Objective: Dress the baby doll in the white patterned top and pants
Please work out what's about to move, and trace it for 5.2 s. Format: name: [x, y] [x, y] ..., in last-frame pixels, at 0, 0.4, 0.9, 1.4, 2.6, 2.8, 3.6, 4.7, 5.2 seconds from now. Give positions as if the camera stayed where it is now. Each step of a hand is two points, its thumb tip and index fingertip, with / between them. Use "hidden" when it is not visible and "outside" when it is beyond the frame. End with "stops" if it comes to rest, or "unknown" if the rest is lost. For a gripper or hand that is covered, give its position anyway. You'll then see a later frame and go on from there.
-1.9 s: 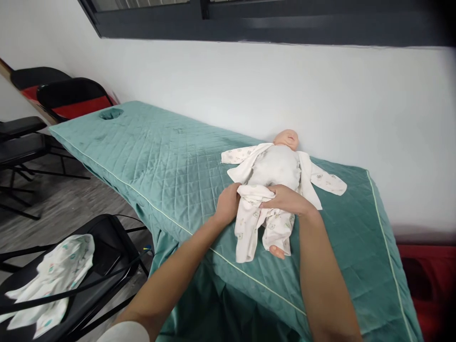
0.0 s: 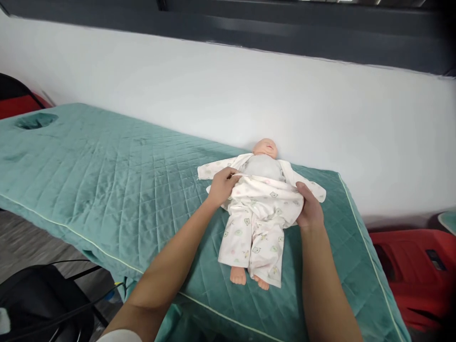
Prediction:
left hand: [242, 177]/[242, 181] [238, 183]/[239, 186] [238, 188]/[238, 190] [236, 191]/[243, 190] [254, 184]/[253, 183] [253, 183]/[252, 185] [234, 183]/[238, 184] [240, 190]/[250, 182] [237, 192]/[246, 188]
right hand: [292, 186]/[290, 188] [281, 199]/[283, 199] [279, 199]/[280, 198] [279, 203]/[277, 197] [275, 194]/[278, 190] [274, 194]/[281, 195] [282, 192]/[284, 192] [280, 189]/[278, 187] [280, 193]/[282, 192]

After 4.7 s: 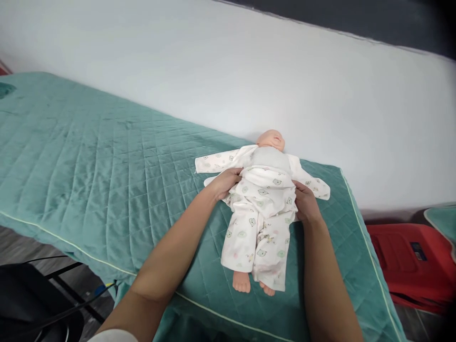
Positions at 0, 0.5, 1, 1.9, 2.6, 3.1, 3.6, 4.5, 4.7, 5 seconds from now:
left hand: [243, 185]/[253, 176] [239, 187]/[250, 183] [242, 183]/[246, 178] [254, 181]/[258, 178] [255, 176]/[257, 171] [251, 173]/[249, 172] [242, 170]/[244, 167] [255, 178]/[249, 177] [253, 173]/[247, 174] [256, 156]/[251, 158]
right hand: [287, 186]/[283, 182] [286, 190]/[288, 188] [287, 191]/[285, 187] [283, 188]/[280, 180] [281, 188]/[278, 183] [280, 187]/[277, 183] [284, 184]/[285, 181] [274, 184]/[281, 186] [277, 176]/[283, 181] [279, 161]/[284, 166]

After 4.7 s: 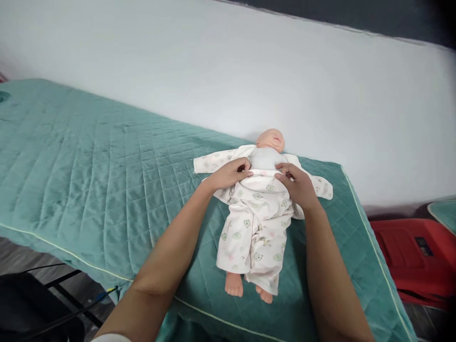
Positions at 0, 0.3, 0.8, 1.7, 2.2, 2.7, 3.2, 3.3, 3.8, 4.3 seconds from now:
white patterned baby pants: [255, 222] [257, 213] [258, 213] [258, 212] [266, 211] [270, 213] [265, 208] [265, 209] [264, 209] [261, 210]
baby doll: [262, 186] [262, 186] [262, 186] [262, 186] [267, 184] [272, 183] [269, 182] stops
left hand: [253, 173]/[247, 173] [256, 155]/[251, 157] [248, 159]/[245, 161] [236, 164]/[238, 164] [248, 173]/[249, 174] [245, 181]/[252, 178] [250, 173]/[251, 169] [251, 170]/[251, 168] [253, 162]/[253, 168] [249, 162]/[249, 167]
right hand: [278, 175]/[284, 180] [279, 159]/[284, 164] [292, 166]/[293, 166] [289, 175]/[288, 175] [281, 177]/[280, 177] [283, 178]/[282, 175] [284, 174]/[281, 173] [284, 174]/[281, 173] [284, 173]/[278, 174] [286, 173]/[283, 177]

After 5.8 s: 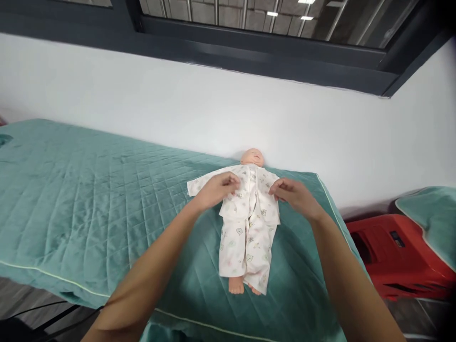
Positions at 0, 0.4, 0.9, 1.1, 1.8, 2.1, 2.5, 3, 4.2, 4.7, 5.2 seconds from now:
left hand: [240, 188]/[242, 188] [250, 170]/[250, 174] [252, 166]/[254, 168] [251, 167]/[252, 169] [249, 171]/[253, 168] [247, 174]/[251, 170] [248, 170]/[248, 176] [247, 172]/[254, 172] [252, 182]/[252, 182] [251, 183]/[252, 181] [249, 199]/[250, 201]
right hand: [271, 189]/[270, 193] [253, 170]/[258, 175] [258, 166]/[255, 166] [258, 168]/[253, 167] [255, 172]/[253, 170] [258, 174]/[253, 172] [260, 174]/[253, 175] [260, 177]/[251, 176] [255, 183]/[254, 182] [251, 188]/[250, 182] [256, 198]/[261, 206]

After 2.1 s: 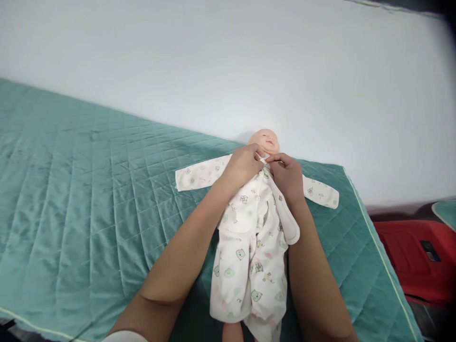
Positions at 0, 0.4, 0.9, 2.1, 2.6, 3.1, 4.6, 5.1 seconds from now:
left hand: [257, 165]/[264, 160] [261, 159]/[260, 168] [258, 162]/[267, 162] [266, 178]/[267, 178] [264, 179]/[266, 176] [261, 205]/[262, 208] [267, 202]/[267, 197] [259, 205]/[259, 199]
right hand: [274, 166]/[267, 163] [276, 166]/[266, 166] [276, 171]/[263, 168] [271, 181]/[268, 177] [264, 187]/[262, 177] [271, 204]/[277, 214] [274, 193]/[266, 201] [279, 191]/[273, 193]

